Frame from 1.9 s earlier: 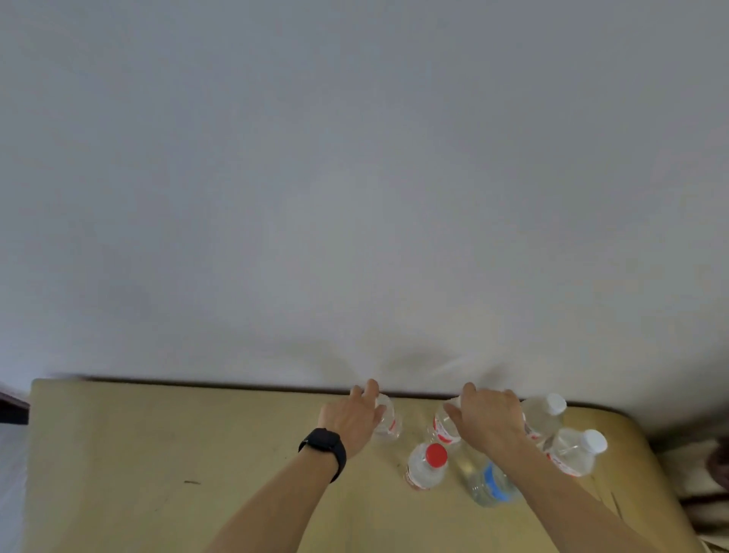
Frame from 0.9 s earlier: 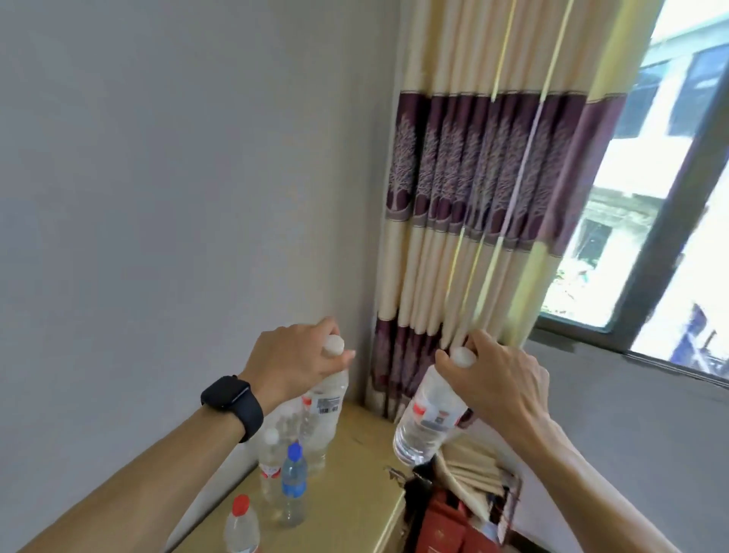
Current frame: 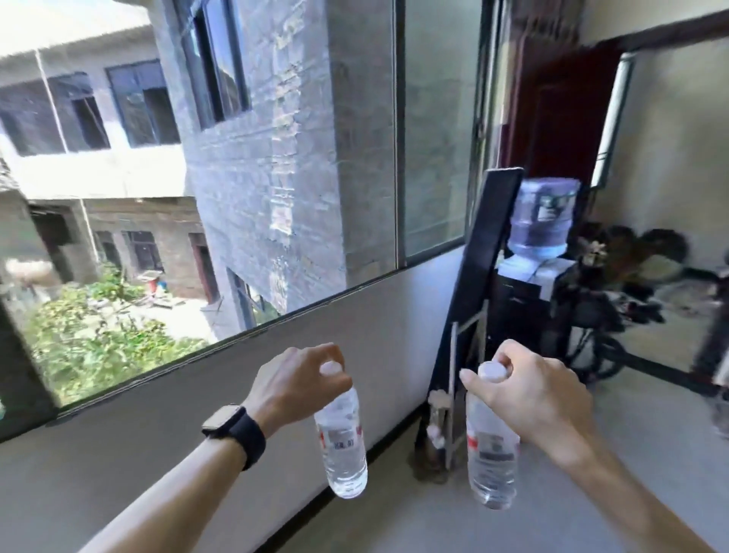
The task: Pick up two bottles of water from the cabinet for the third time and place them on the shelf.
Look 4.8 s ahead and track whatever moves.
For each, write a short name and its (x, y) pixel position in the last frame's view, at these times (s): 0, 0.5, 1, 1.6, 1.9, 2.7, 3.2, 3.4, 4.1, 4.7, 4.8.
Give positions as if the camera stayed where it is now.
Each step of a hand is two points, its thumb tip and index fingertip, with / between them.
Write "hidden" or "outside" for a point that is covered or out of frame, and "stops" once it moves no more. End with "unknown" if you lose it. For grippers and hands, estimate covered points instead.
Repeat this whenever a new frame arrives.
white-capped water bottle with red label: (341, 436) (462, 328) (618, 308) (692, 284) (728, 254) outside outside outside outside stops
white-capped water bottle with red label: (492, 442) (582, 360) outside outside outside outside outside outside outside stops
left hand: (349, 371)/(343, 367) (485, 286)/(482, 289) (641, 275)/(634, 277) (720, 260)/(709, 262) outside outside outside outside outside outside outside
right hand: (463, 369)/(503, 377) (592, 309)/(624, 326) outside outside outside outside outside outside outside outside outside

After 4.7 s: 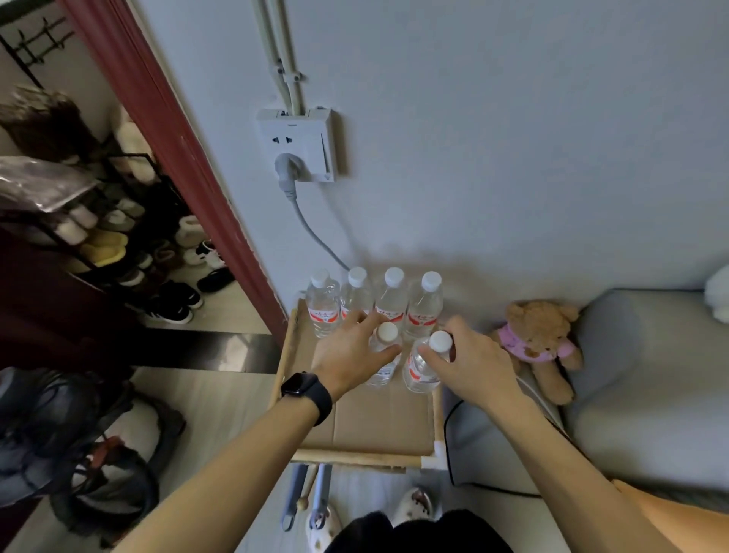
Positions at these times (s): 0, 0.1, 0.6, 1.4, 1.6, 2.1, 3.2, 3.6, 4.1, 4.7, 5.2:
white-capped water bottle with red label: (384, 358) (383, 357) (385, 361) (398, 346) (396, 347) (395, 340) stops
white-capped water bottle with red label: (425, 364) (424, 364) (422, 364) (432, 346) stops
left hand: (402, 345)/(388, 320) (403, 346)/(386, 322) (398, 351)/(398, 320) (405, 335)/(400, 314) (405, 339)/(400, 314) (408, 346)/(396, 306) (404, 350)/(391, 300) (402, 347)/(393, 308) (407, 349)/(394, 305) (399, 349)/(391, 307) (392, 351)/(382, 303)
right hand: (420, 345)/(443, 338) (417, 344)/(443, 339) (419, 351)/(434, 326) (428, 333)/(434, 321) (423, 349)/(433, 315) (423, 348)/(438, 312) (417, 355)/(430, 314) (418, 350)/(432, 311) (418, 352)/(433, 308) (416, 352)/(437, 310) (419, 360)/(450, 311)

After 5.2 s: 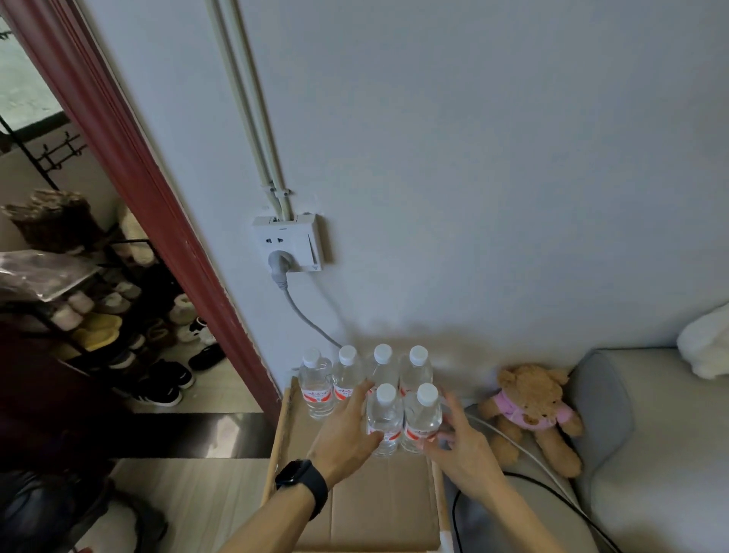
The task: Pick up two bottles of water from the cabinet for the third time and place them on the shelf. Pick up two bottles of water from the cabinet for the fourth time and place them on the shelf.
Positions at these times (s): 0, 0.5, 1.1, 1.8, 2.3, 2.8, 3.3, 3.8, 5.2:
left hand: (385, 430)/(373, 380) outside unknown
right hand: (413, 438)/(439, 384) outside unknown

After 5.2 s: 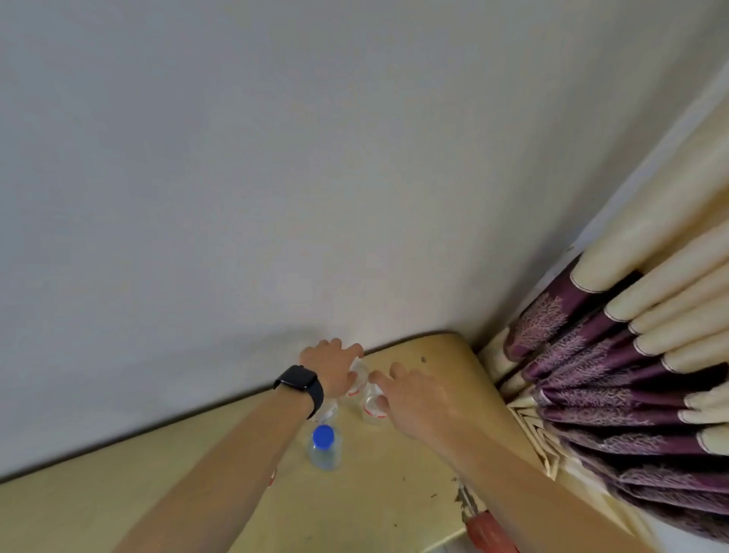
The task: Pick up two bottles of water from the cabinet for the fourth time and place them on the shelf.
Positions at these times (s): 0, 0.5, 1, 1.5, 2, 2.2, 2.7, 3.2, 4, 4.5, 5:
white-capped water bottle with red label: (357, 377) (365, 380) (497, 446) hidden hidden hidden hidden hidden hidden hidden hidden
white-capped water bottle with red label: (375, 404) (379, 407) (583, 515) hidden hidden hidden hidden hidden hidden hidden hidden
left hand: (355, 368)/(359, 349) (375, 362)/(361, 345) (546, 445)/(546, 413) unknown
right hand: (379, 393)/(373, 369) (380, 382)/(398, 369) (676, 535)/outside unknown

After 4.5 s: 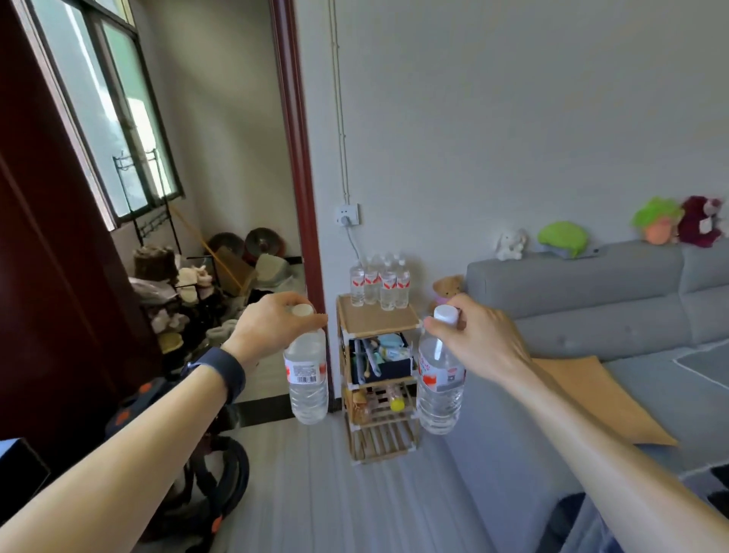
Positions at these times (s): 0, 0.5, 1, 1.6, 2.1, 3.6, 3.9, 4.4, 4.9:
white-capped water bottle with red label: (306, 369) (328, 310) (339, 280) (355, 278) stops
white-capped water bottle with red label: (441, 374) (401, 302) (382, 278) (374, 273) stops
left hand: (329, 315)/(316, 313) (339, 278)/(331, 280) (348, 262)/(344, 263) (359, 265)/(354, 268) stops
right hand: (425, 318)/(439, 317) (392, 272)/(401, 275) (380, 265)/(386, 265) (371, 264)/(374, 266) (366, 262)/(371, 266) (368, 264)/(371, 264) stops

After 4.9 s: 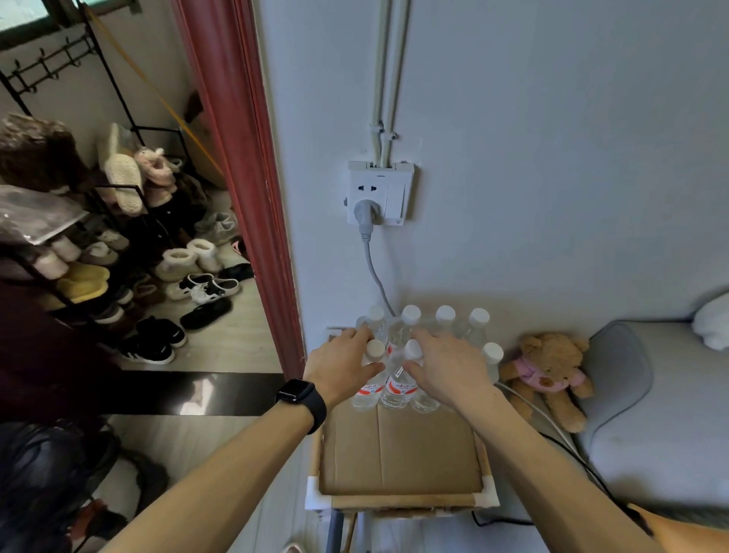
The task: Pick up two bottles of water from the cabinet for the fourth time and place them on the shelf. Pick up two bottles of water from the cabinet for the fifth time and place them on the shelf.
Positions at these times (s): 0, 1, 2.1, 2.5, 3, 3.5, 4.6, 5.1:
white-capped water bottle with red label: (401, 377) (416, 375) hidden hidden hidden hidden hidden hidden
right hand: (405, 352)/(412, 331) (420, 350)/(419, 329) unknown

